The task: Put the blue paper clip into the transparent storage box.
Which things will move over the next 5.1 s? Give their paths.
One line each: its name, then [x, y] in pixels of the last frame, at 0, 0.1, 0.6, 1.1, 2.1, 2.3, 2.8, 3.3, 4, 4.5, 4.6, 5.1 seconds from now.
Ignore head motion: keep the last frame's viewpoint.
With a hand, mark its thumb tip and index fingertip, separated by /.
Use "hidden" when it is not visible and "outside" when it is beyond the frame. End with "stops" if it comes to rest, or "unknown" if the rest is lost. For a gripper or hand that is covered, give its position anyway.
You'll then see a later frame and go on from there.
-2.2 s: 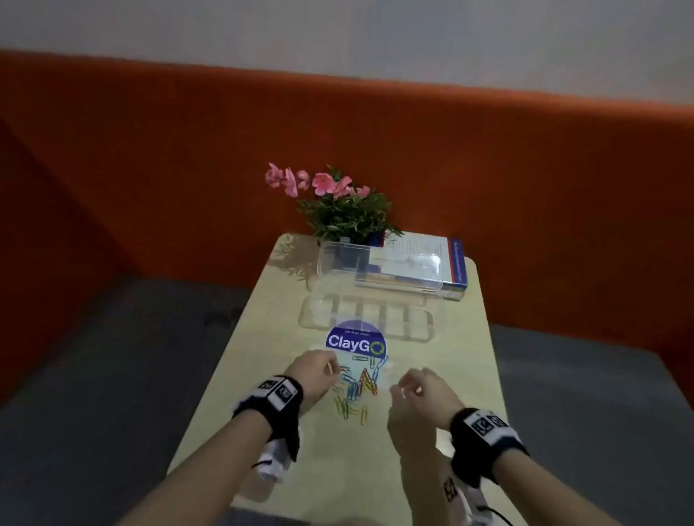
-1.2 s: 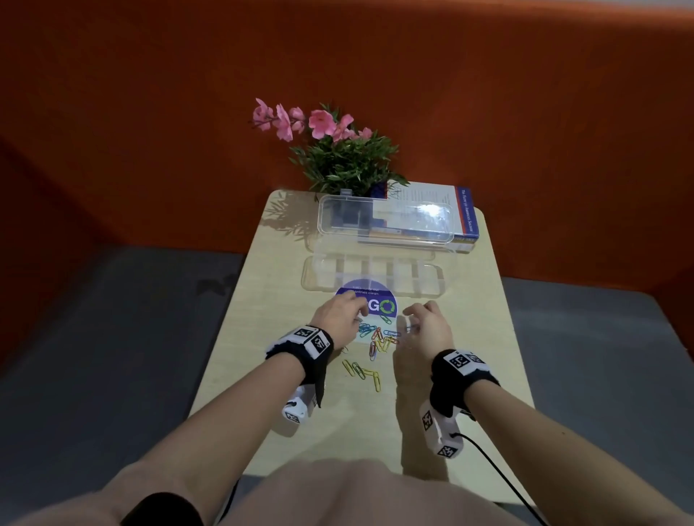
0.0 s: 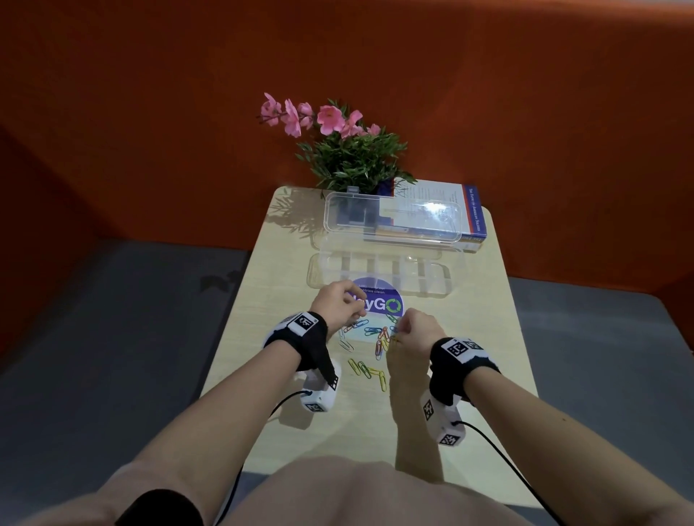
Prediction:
bunch of blue paper clips: [372, 330] [372, 330] [372, 330] [391, 330] [389, 325] [396, 332] [406, 335] [425, 345] [420, 343] [412, 341] [413, 341] [407, 324]
left hand: [360, 303]/[364, 301] [358, 305]/[365, 303] [347, 313]/[349, 316] [361, 317]/[364, 316] [353, 300]/[360, 303] [350, 299]/[356, 302] [359, 323]/[371, 331] [371, 352]/[362, 348] [358, 337]/[348, 341] [334, 285]/[335, 292] [329, 268]/[328, 272] [339, 227]/[341, 240]
right hand: [400, 332]/[400, 329] [407, 325]/[406, 324] [398, 331]/[396, 330] [390, 326]/[395, 317] [388, 324]/[389, 328] [390, 325]/[399, 328] [395, 341]/[401, 326] [415, 339]/[412, 333] [410, 333]/[404, 332] [403, 329]/[404, 333] [401, 328]/[403, 334] [402, 314]/[395, 314]

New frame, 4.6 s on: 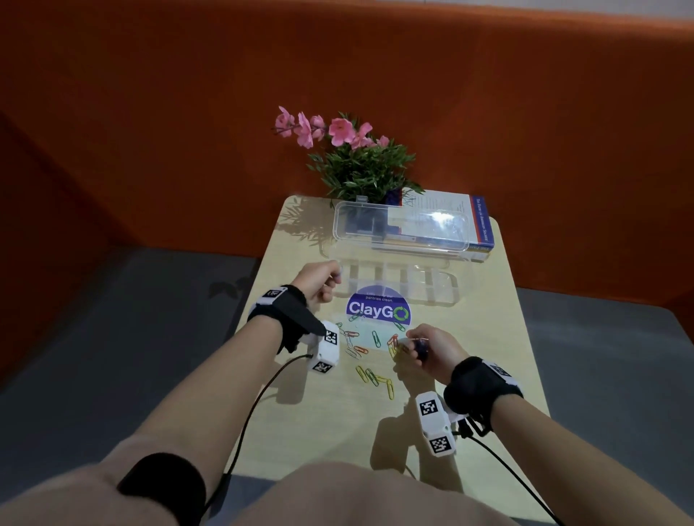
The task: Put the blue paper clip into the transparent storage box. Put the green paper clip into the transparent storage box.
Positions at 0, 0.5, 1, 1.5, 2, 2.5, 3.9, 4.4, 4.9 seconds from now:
bunch of blue paper clips: [421, 348] [415, 332] [340, 270] stops
bunch of green paper clips: [376, 338] [376, 338] [376, 338] [376, 338] [394, 331] [412, 323] [401, 317] [391, 348] [379, 358]
left hand: [338, 275]/[337, 279] [348, 235]/[350, 248] [294, 279]/[304, 290] [335, 325]/[342, 321] [353, 314]/[354, 307] [351, 309]/[359, 308] [323, 305]/[328, 309] [338, 330]/[333, 325] [330, 303]/[329, 319]
right hand: [409, 335]/[411, 342] [409, 322]/[403, 322] [355, 238]/[351, 242] [398, 318]/[388, 322] [376, 333]/[380, 333] [415, 321]/[415, 311] [399, 318]/[401, 326] [386, 344]/[382, 349] [373, 361]/[370, 367]

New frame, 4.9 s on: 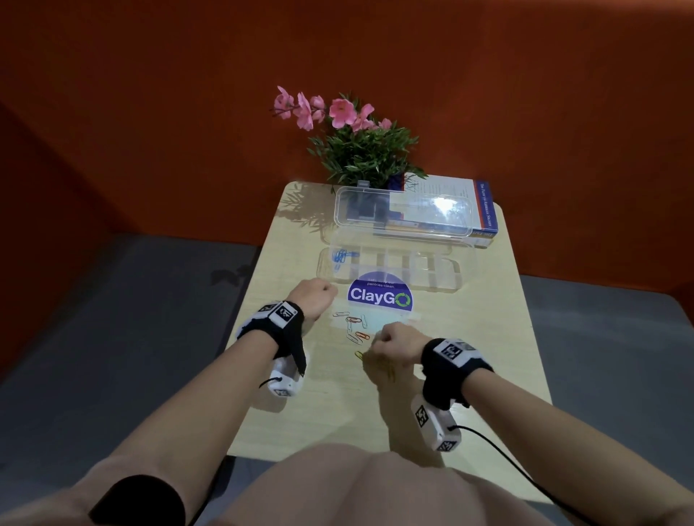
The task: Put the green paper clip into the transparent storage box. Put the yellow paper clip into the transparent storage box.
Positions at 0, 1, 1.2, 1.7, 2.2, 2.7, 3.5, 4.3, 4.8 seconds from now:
bunch of green paper clips: [381, 344] [436, 305] [427, 283] [376, 264] stops
bunch of yellow paper clips: [376, 363] [376, 363] [376, 363] [376, 363] [376, 363] [376, 363] [376, 363] [411, 343] [417, 354]
left hand: [331, 289]/[330, 305] [364, 235]/[374, 240] [361, 225]/[370, 235] [342, 307]/[348, 303] [356, 312]/[359, 306] [355, 318]/[362, 317] [371, 353]/[373, 341] [375, 355]/[379, 348] [381, 360]/[382, 357]
right hand: [375, 347]/[371, 353] [419, 308]/[414, 301] [415, 280]/[404, 279] [385, 248]/[373, 247] [412, 335]/[408, 328] [404, 333]/[407, 337] [395, 325]/[407, 340] [405, 341]/[408, 344] [412, 355]/[409, 361]

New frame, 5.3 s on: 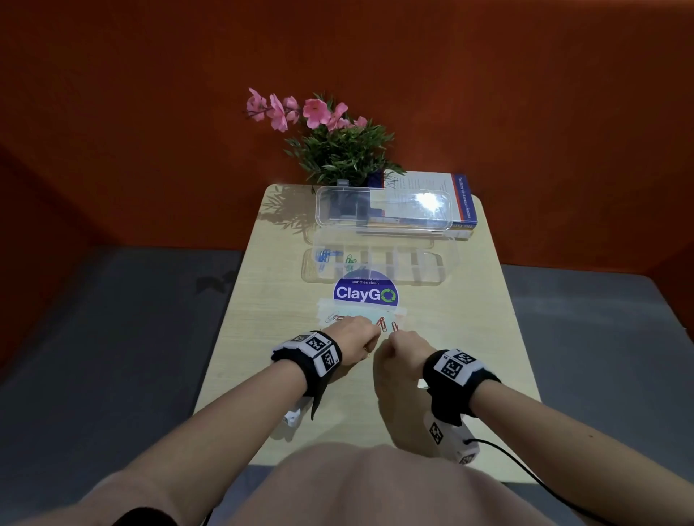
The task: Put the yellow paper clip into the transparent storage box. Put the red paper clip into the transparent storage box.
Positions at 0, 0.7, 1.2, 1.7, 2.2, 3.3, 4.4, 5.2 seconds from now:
transparent storage box with hinged lid: [377, 244] [377, 244] [377, 244] [385, 263] [383, 257] stops
bunch of yellow paper clips: [393, 346] [424, 310] [401, 247] [389, 267] stops
bunch of red paper clips: [386, 325] [386, 325] [386, 325] [386, 325] [386, 325] [404, 320] [423, 329] [401, 324]
left hand: [362, 346]/[368, 346] [358, 338]/[366, 339] [356, 339]/[365, 336] [354, 335]/[367, 338] [351, 336]/[370, 334] [394, 258]/[401, 258] [347, 320]/[349, 310] [345, 314]/[354, 314]
right hand: [386, 357]/[387, 358] [417, 306]/[422, 312] [397, 233]/[392, 233] [423, 286]/[411, 268] [416, 291]/[397, 282] [401, 330]/[401, 333] [420, 308]/[421, 322] [394, 334]/[398, 343]

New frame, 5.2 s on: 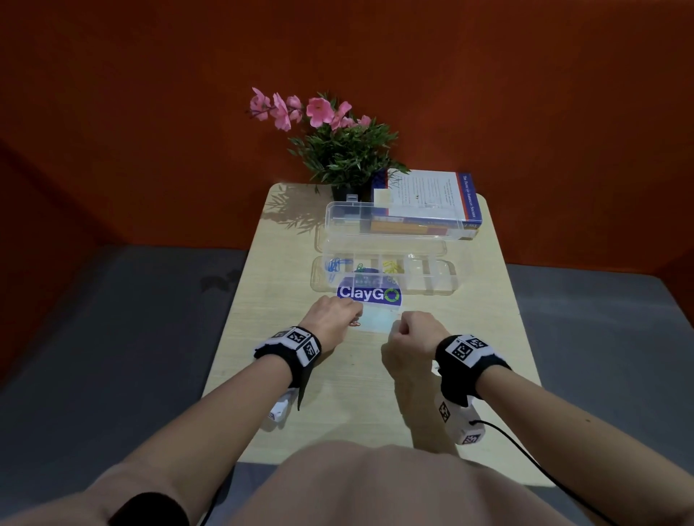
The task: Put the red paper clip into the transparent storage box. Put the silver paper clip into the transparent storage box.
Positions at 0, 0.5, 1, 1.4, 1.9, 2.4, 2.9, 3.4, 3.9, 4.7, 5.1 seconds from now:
bunch of red paper clips: [404, 324] [393, 323] [453, 274] [418, 266] stops
bunch of silver paper clips: hidden hidden hidden hidden [342, 323] [342, 323] [337, 319] [326, 319] [325, 319] [360, 305] [446, 248]
left hand: [348, 314]/[357, 314] [338, 305]/[349, 302] [410, 264]/[414, 261] [415, 245]/[420, 242] [336, 311]/[331, 312] [341, 326]/[334, 320] [336, 325]/[338, 321] [320, 323]/[329, 323] [320, 329]/[329, 321] [357, 312]/[365, 312] [453, 247]/[453, 240]
right hand: [397, 334]/[402, 343] [394, 325]/[387, 323] [448, 265]/[440, 262] [438, 244]/[429, 243] [428, 341]/[430, 342] [409, 327]/[411, 330] [383, 312]/[381, 312] [362, 316]/[363, 310] [360, 312]/[362, 305] [461, 249]/[454, 250] [495, 259]/[473, 249]

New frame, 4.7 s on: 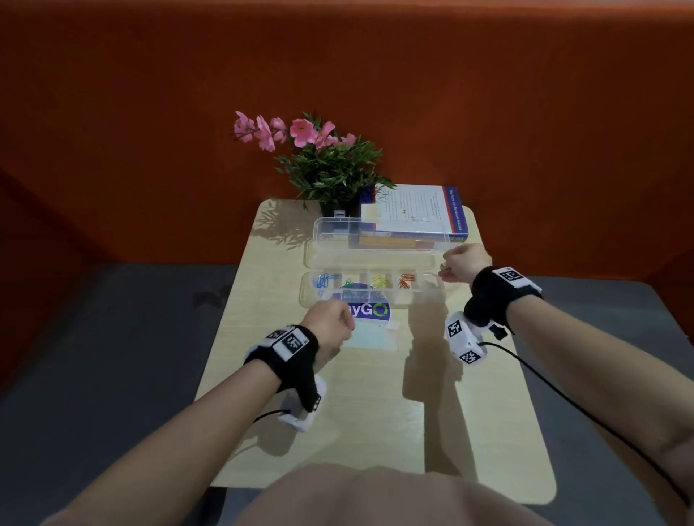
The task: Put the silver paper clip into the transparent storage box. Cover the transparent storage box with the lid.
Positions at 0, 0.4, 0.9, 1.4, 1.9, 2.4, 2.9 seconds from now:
bunch of silver paper clips: [347, 321] [430, 263] [430, 280] [430, 280] [430, 280] hidden hidden
left hand: [345, 328]/[352, 329] [438, 261]/[437, 256] [433, 251]/[434, 251] [328, 248]/[307, 247] [300, 224]/[309, 242] [343, 299]/[333, 245] [332, 300]/[332, 260]
right hand: [447, 262]/[440, 264] [479, 273]/[458, 263] [480, 272]/[466, 262] [435, 235]/[437, 243] [457, 232]/[444, 246] [418, 301]/[426, 251] [425, 303]/[425, 257]

